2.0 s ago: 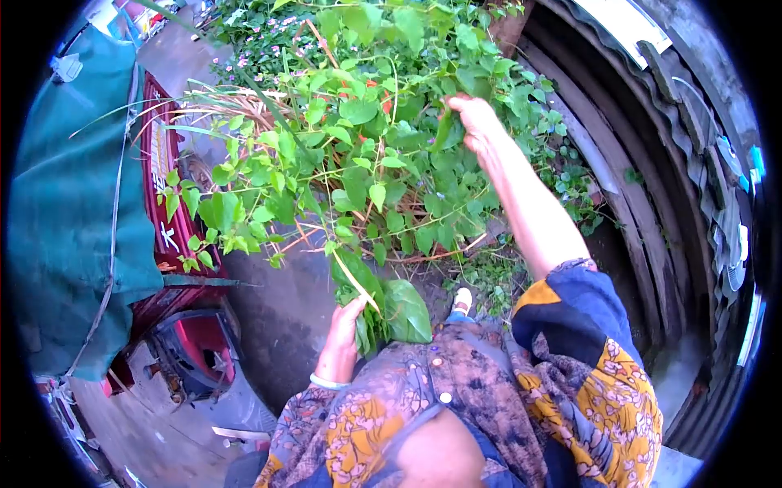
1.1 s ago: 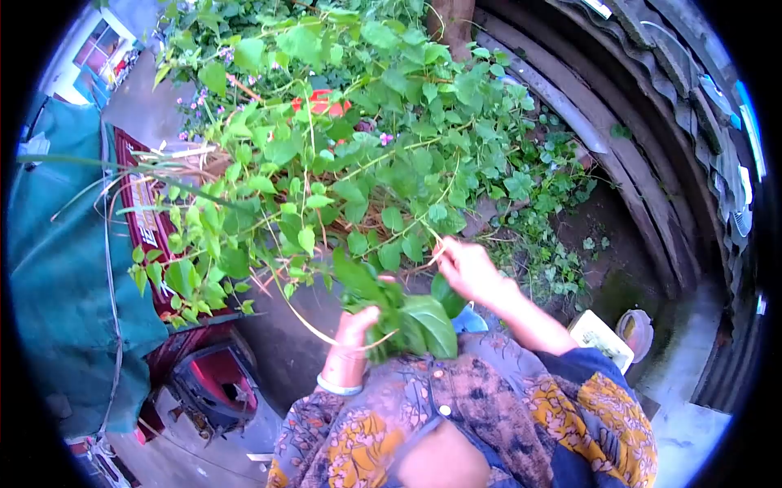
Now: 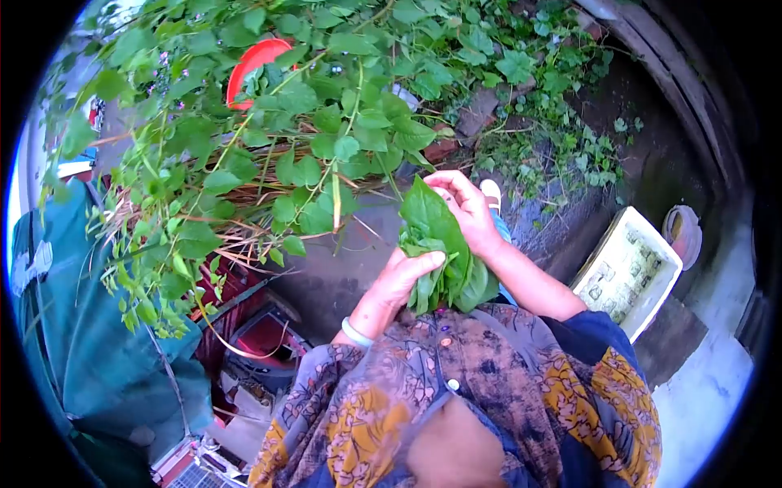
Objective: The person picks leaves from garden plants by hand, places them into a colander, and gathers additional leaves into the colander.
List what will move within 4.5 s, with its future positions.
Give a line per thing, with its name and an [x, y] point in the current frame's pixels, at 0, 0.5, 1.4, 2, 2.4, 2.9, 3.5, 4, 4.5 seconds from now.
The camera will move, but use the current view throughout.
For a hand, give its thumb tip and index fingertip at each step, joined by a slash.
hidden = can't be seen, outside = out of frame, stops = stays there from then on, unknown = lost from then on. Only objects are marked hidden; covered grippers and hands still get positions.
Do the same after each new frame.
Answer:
bunch of green leaves: [442, 254] [432, 239] [431, 237] [430, 235] [429, 239] stops
small green leaf: hidden [406, 110] [406, 110] [406, 110] [402, 102] [423, 152] [424, 159] stops
left hand: [441, 255]/[439, 225] [424, 235]/[422, 219] unknown
right hand: [436, 191]/[429, 182] [421, 143]/[427, 130] [399, 155]/[400, 150] [407, 151]/[404, 150] [403, 111]/[400, 111] [417, 138]/[412, 134] [408, 142]/[411, 140] [406, 139]/[409, 139] [417, 144]/[421, 146]

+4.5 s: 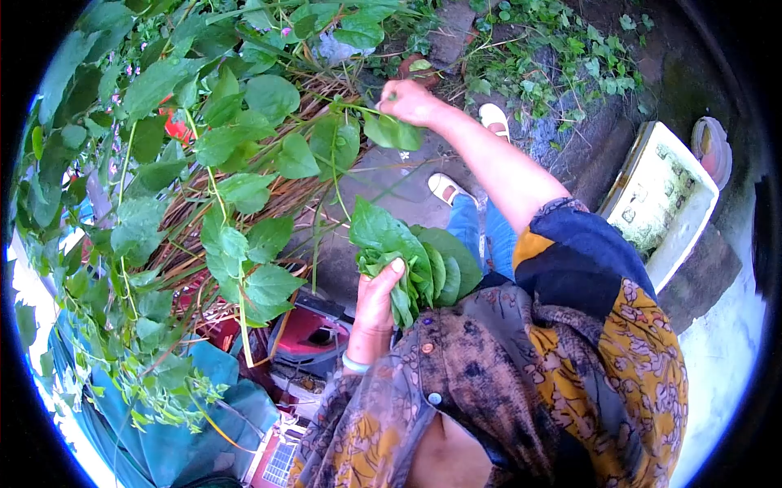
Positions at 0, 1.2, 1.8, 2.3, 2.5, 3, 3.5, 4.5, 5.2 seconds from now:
bunch of green leaves: [413, 262] [412, 260] [417, 255] [416, 261] [410, 258] [413, 253] [412, 255] [372, 282] [315, 363]
small green leaf: [392, 132] [379, 150] [388, 149] [380, 163] [370, 163] [377, 165] [374, 168] hidden hidden
left hand: [399, 263]/[395, 241] [401, 259]/[401, 239] [406, 254]/[402, 231] [408, 266]/[403, 240] [405, 266]/[400, 241] [405, 262]/[400, 236] [405, 264]/[403, 240] [368, 292]/[369, 261] [325, 380]/[301, 342]
right hand: [376, 107]/[385, 106] [375, 129]/[374, 127] [387, 124]/[385, 124] [351, 131]/[348, 135] [339, 127]/[339, 135] [342, 141]/[350, 140] [341, 137]/[342, 140] [351, 123]/[351, 119] [378, 107]/[387, 102]

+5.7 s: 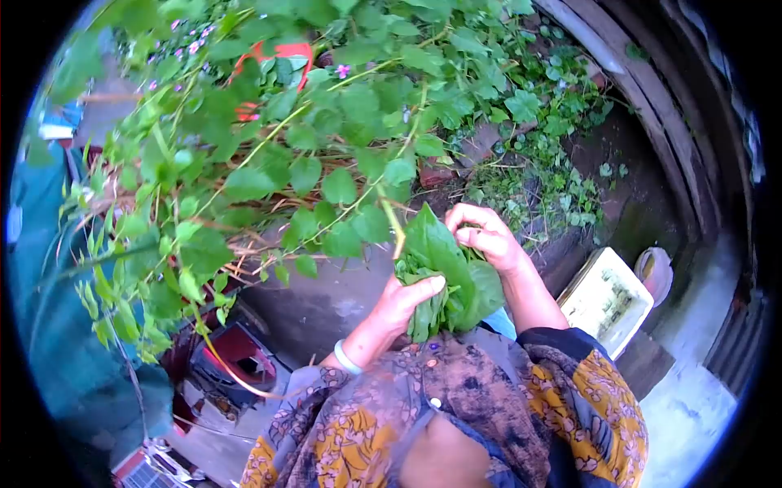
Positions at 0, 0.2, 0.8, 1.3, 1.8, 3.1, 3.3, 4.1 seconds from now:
bunch of green leaves: [442, 274] [458, 253] [476, 246] [457, 245] [446, 265] stops
left hand: [439, 280]/[442, 255] [458, 256]/[455, 233] [467, 234]/[474, 233] [435, 230]/[454, 227] [421, 256]/[440, 253] [432, 249]/[443, 249] [423, 253]/[438, 251] [428, 258]/[440, 259]
right hand: [459, 237]/[451, 236] [474, 217]/[457, 203] [484, 206]/[472, 189] [501, 162]/[482, 152] [394, 146]/[387, 140] [401, 127]/[411, 109] [395, 113]/[398, 111] [395, 134]/[400, 135]

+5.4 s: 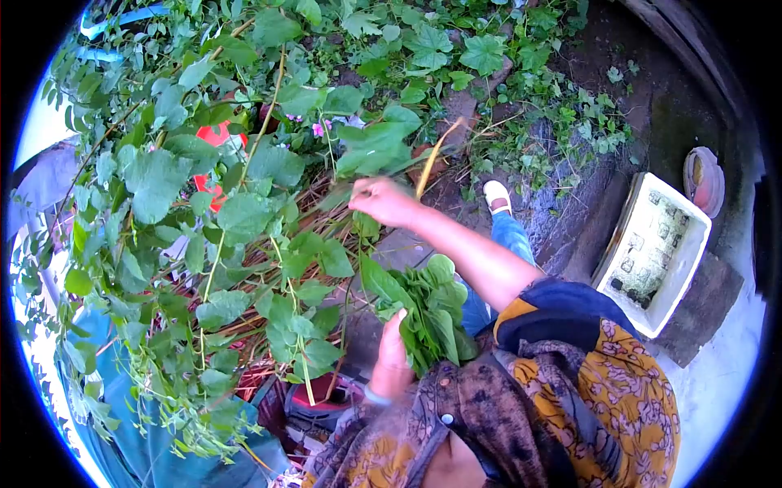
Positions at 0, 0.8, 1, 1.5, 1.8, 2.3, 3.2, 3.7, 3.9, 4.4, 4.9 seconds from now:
bunch of green leaves: [425, 312] [410, 311] [408, 317] [409, 318] [411, 319] [408, 319] [404, 322] [413, 320] [418, 319] [419, 319] [398, 329]
broad green leaf: hidden [303, 178] [303, 178] [303, 178] [303, 178] [303, 178] [303, 178] [304, 209] [302, 205] [299, 201] [317, 198]
left hand: [400, 310]/[423, 296] [384, 313]/[407, 302] [381, 314]/[404, 305] [384, 317]/[406, 303] [387, 317]/[411, 300] [387, 317]/[409, 306] [380, 322]/[409, 300] [387, 319]/[412, 301] [390, 317]/[415, 303] [393, 319]/[417, 303] [371, 329]/[398, 309]
right hand: [353, 206]/[353, 207] [352, 133]/[360, 125] [367, 151]/[374, 144] [368, 145]/[367, 148] [353, 152]/[357, 152] [349, 188]/[347, 182] [343, 158]/[343, 157] [319, 191]/[324, 192] [330, 177]/[332, 180] [326, 160]/[317, 158] [333, 143]/[324, 155]

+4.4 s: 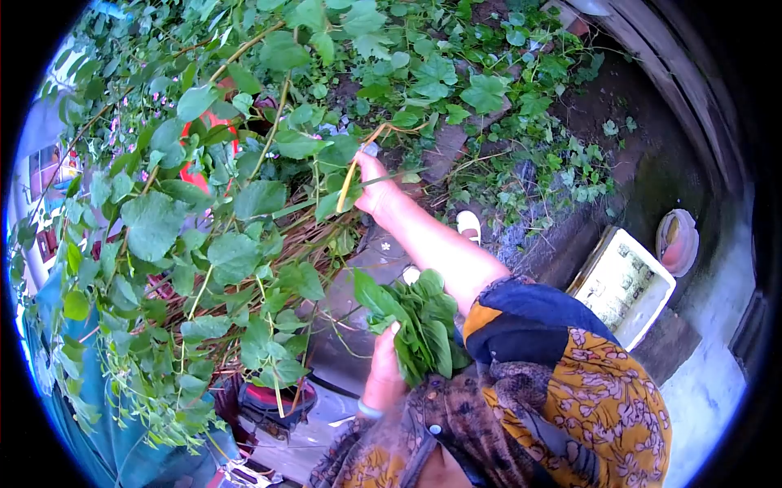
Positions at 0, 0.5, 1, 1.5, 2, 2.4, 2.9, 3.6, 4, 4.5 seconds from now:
bunch of green leaves: [418, 323] [401, 330] [394, 337] [388, 341] [390, 341] [387, 344] [382, 346] [373, 349] [372, 365] [340, 388]
broad green leaf: [337, 185] [348, 187] [343, 218] [334, 233] [338, 252] [332, 238] [337, 241] hidden hidden hidden
left hand: [394, 321]/[415, 309] [376, 328]/[401, 311] [369, 340]/[390, 323] [366, 343]/[382, 325] [368, 342]/[385, 325] [365, 347]/[382, 331] unknown
right hand: [346, 155]/[336, 151] [356, 140]/[344, 150] [351, 178]/[347, 171] [355, 193]/[350, 195] [345, 210]/[349, 199] [346, 187]/[346, 181] [361, 191]/[352, 187] [347, 180]/[349, 162] [372, 179]/[368, 174] [371, 148]/[377, 147]

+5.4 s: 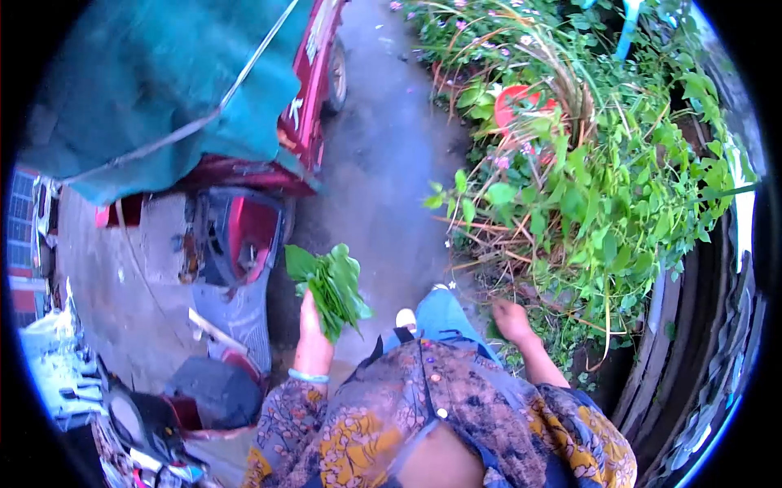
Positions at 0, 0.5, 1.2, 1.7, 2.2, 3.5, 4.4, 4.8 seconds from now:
bunch of green leaves: [330, 287] [334, 156] [430, 62] [466, 66] [511, 55] [552, 110] [551, 121] [546, 94]
red plastic colander: [528, 120] [528, 120] [528, 120] [528, 120] [528, 120] [552, 117] [545, 132] [533, 104]
broad green leaf: [495, 327] [393, 159] hidden hidden hidden hidden hidden hidden
left hand: [312, 281]/[332, 267] [314, 143]/[336, 136] [423, 42]/[433, 47] [468, 53]/[471, 62] [515, 46]/[517, 59] [524, 81]/[520, 88] [531, 102]/[528, 108] [510, 71]/[508, 79]
right hand: [495, 308]/[495, 307] [390, 140]/[391, 148] [453, 46]/[447, 46] [491, 53]/[485, 53] [509, 40]/[519, 47] [574, 123]/[572, 139] [552, 135]/[551, 139] [578, 123]/[575, 127]

